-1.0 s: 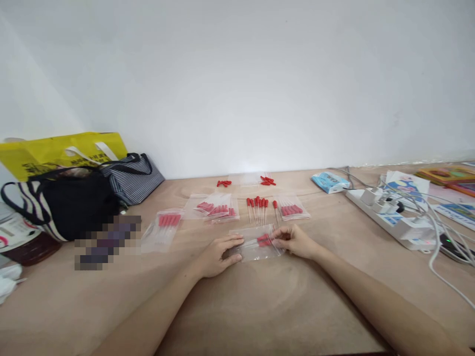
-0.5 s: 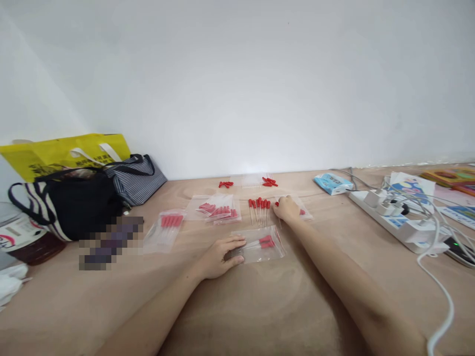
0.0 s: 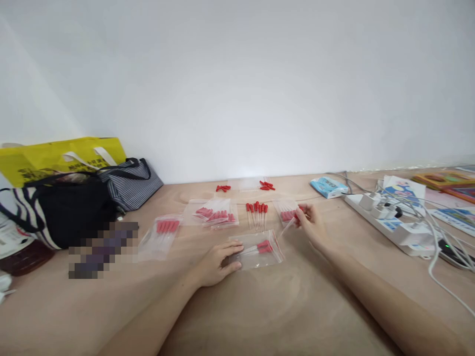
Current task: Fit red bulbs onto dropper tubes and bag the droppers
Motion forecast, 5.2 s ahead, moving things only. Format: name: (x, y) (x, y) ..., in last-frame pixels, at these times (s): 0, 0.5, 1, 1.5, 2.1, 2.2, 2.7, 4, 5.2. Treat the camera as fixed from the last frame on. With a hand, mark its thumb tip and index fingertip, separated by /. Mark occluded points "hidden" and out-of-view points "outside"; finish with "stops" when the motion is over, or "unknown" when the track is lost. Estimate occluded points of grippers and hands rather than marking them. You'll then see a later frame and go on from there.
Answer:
dropper with red bulb: (289, 223) (284, 226) (275, 232) (259, 243) hidden hidden hidden hidden hidden
dropper with red bulb: (265, 214) (265, 214) (265, 214) (265, 214) (265, 214) (265, 214) (272, 215) (265, 253) hidden
right hand: (294, 208)/(296, 207) (295, 218)/(298, 219) (287, 223)/(291, 224) (268, 240)/(268, 240) (274, 220)/(273, 221) (272, 213)/(271, 213) (275, 203)/(274, 200) (273, 253)/(276, 253) (263, 217)/(261, 220)

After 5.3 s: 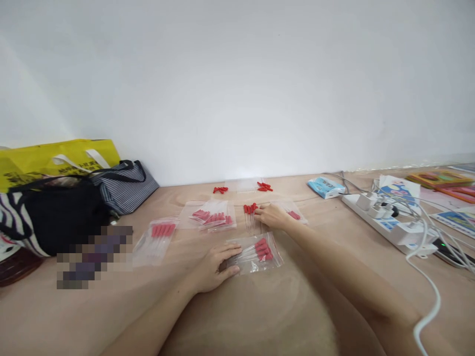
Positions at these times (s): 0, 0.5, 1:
dropper with red bulb: (260, 217) (281, 230) (283, 240)
right hand: (262, 218)/(259, 221) (294, 229)/(280, 229) (294, 242)/(284, 246)

